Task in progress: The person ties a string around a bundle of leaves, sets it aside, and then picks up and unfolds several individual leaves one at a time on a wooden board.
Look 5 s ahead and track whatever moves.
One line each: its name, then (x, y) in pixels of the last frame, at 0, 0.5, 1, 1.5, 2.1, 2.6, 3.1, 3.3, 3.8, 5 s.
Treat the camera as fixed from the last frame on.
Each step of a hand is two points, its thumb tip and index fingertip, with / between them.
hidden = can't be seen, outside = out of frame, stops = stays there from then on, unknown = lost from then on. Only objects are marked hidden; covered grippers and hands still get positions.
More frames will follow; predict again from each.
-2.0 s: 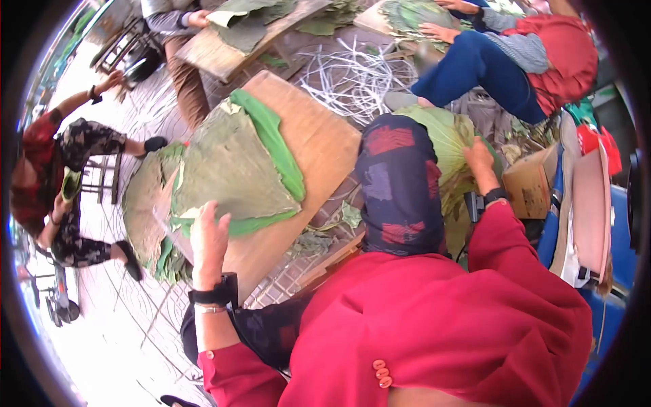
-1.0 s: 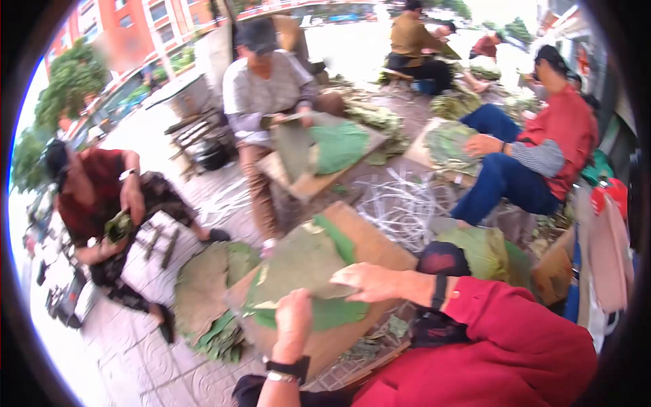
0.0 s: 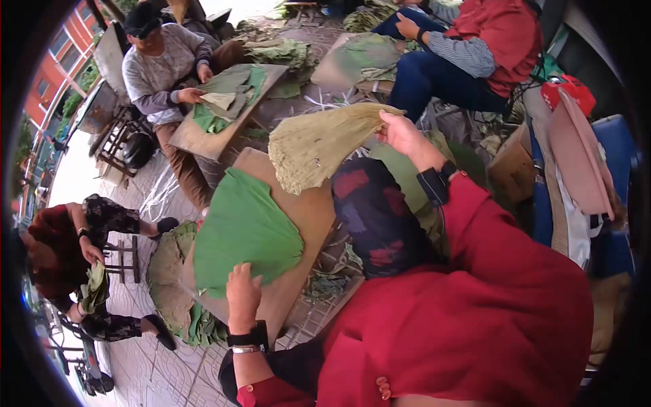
dried tan lotus leaf: (320, 142) (401, 161) (404, 165) (407, 165) (398, 150) stops
fresh green lotus leaf: (244, 232) (244, 232) (244, 232) (244, 232) (244, 232) (244, 232) (244, 232) (244, 232) (232, 250) (234, 252)
left hand: (259, 279)/(248, 266) (260, 278)/(253, 263) (259, 280)/(252, 264) (259, 281)/(252, 265) (263, 280)/(253, 271) (262, 282)/(252, 272) (259, 288)/(256, 280) (258, 294)/(256, 289) (259, 296)/(255, 292) (265, 294)/(261, 293)
right hand: (382, 112)/(374, 113) (428, 161)/(425, 164) (433, 164)/(435, 168) (439, 165)/(440, 170) (429, 173)/(428, 160) (384, 161)/(379, 156) (273, 255)/(259, 245) (277, 278)/(263, 272) (269, 257)/(258, 252) (289, 240)/(275, 245)

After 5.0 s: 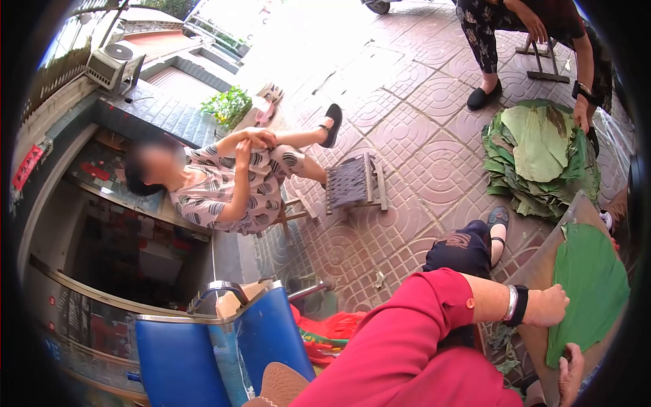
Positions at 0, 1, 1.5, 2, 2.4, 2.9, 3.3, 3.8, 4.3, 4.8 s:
fresh green lotus leaf: (587, 290) (594, 296) (592, 298) (595, 294) (598, 297) (599, 294) (603, 293) (605, 294) (602, 313) (587, 329)
left hand: (546, 318)/(548, 312) (549, 327)/(555, 320) (557, 320)/(560, 316) (570, 314)/(580, 311) (576, 318)/(580, 316) (578, 313)/(581, 311) (588, 304)/(591, 300) (593, 304)/(594, 301) (599, 303)/(601, 299) (595, 314)/(598, 309)
right hand: (564, 365)/(569, 348) (562, 366)/(568, 352) (555, 375)/(569, 356) (559, 369)/(577, 346) (572, 363)/(577, 350) (584, 359)/(592, 348) unknown

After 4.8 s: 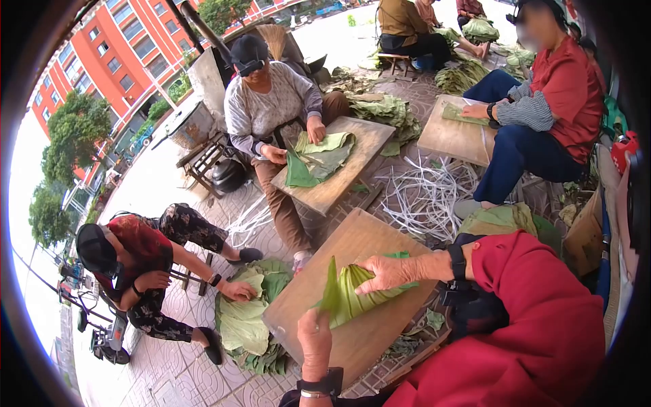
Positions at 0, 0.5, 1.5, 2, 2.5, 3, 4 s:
fresh green lotus leaf: (358, 290) (365, 295) (338, 334) (344, 325) (361, 265) (497, 195) (502, 242)
left hand: (326, 314)/(323, 311) (338, 312)/(333, 306) (343, 319)/(334, 319) (336, 322)/(329, 319) (319, 320)/(314, 317) (330, 321)/(328, 321) (340, 319)/(339, 322)
right hand: (358, 294)/(347, 283) (357, 306)/(342, 297) (351, 295)/(346, 286) (350, 280)/(347, 276) (385, 215)/(379, 211) (517, 160)/(514, 152) (518, 232)/(520, 228)

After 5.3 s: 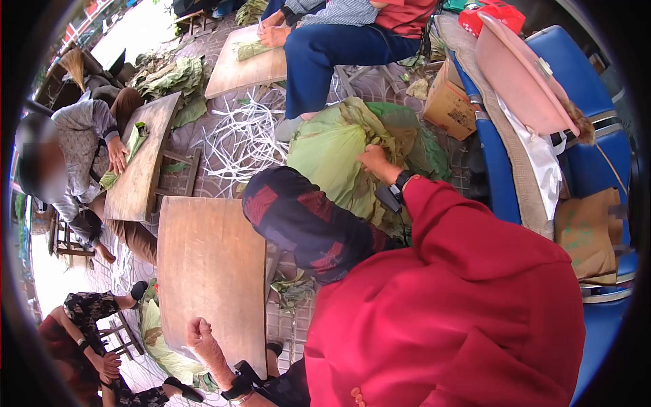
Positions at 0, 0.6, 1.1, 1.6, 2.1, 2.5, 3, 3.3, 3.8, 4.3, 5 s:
fresh green lotus leaf: (331, 151) (293, 138) stops
left hand: (202, 320)/(205, 322) (201, 325)/(205, 327) (195, 328)/(198, 329) (204, 324)/(203, 322) (201, 328)/(200, 328) (186, 336)/(184, 336) (219, 321)/(212, 318) (225, 315)/(215, 313) (220, 317)/(213, 314) (223, 312)/(216, 313) (223, 308)/(217, 310)
right hand: (356, 157)/(360, 158) (353, 179)/(355, 183) (354, 183)/(358, 187) (353, 181)/(355, 180) (220, 168)/(220, 164) (199, 295)/(194, 286) (229, 290)/(224, 282) (232, 299)/(226, 289) (231, 300)/(227, 291) (233, 299)/(230, 295) (236, 298)/(232, 294)

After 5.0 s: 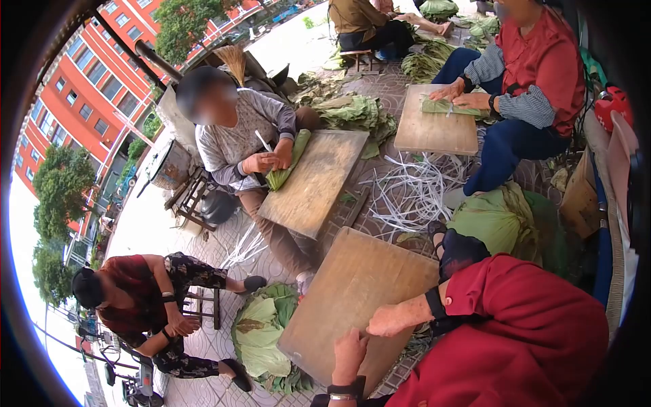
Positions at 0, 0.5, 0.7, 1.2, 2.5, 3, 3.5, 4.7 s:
rolled bundle of pale leaves: (448, 107) (448, 107) (448, 107) (448, 107) (374, 275) (377, 305) (357, 315) (355, 319)
white plastic tie string: (450, 108) (450, 108) (450, 108) (450, 108) (397, 299) (385, 319) (351, 322) (336, 329)
left hand: (368, 338)/(360, 338) (368, 337)/(360, 338) (368, 337)/(359, 338) (368, 338)/(359, 338) (367, 342)/(359, 339) (341, 331)/(331, 327) (329, 328)/(332, 322) (345, 331)/(342, 333)
right hand: (385, 333)/(382, 329) (385, 333)/(381, 329) (385, 333)/(381, 329) (386, 333)/(382, 330) (372, 284)/(365, 275) (369, 297)/(372, 289) (345, 295)/(351, 297) (348, 311)/(346, 295)

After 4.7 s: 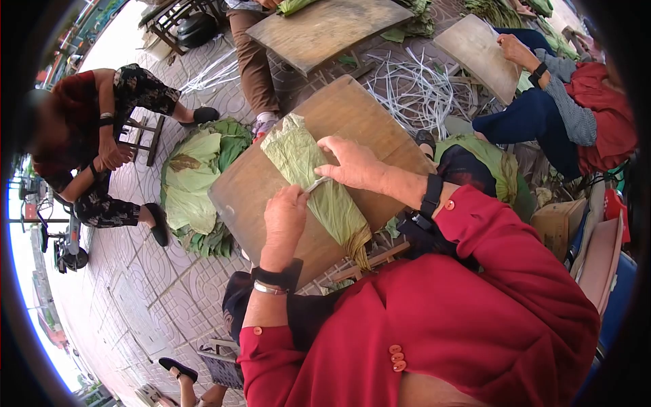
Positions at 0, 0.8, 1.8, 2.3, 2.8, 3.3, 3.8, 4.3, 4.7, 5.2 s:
rolled bundle of pale leaves: (317, 186) (319, 188) (343, 166) (343, 166) (343, 166) (337, 168) (315, 180) (318, 188) (315, 186) (328, 185)
white plastic tie string: (316, 184) (305, 190) (315, 121) (421, 84) (491, 48) hidden hidden hidden hidden hidden
left hand: (306, 196)/(300, 197) (250, 210)/(255, 217) (303, 205)/(294, 187) (303, 206)/(293, 192) (302, 208)/(293, 194) (296, 207)/(289, 197) (303, 206)/(297, 187) (309, 223)/(306, 203) stops
right hand: (322, 170)/(325, 149) (337, 185)/(322, 173) (336, 124)/(331, 135) (466, 38)/(457, 38) (469, 57)/(476, 62) (347, 160)/(353, 161) (329, 199)/(321, 191) (336, 165)/(340, 153) (345, 205)/(346, 194) (345, 173)/(352, 167)

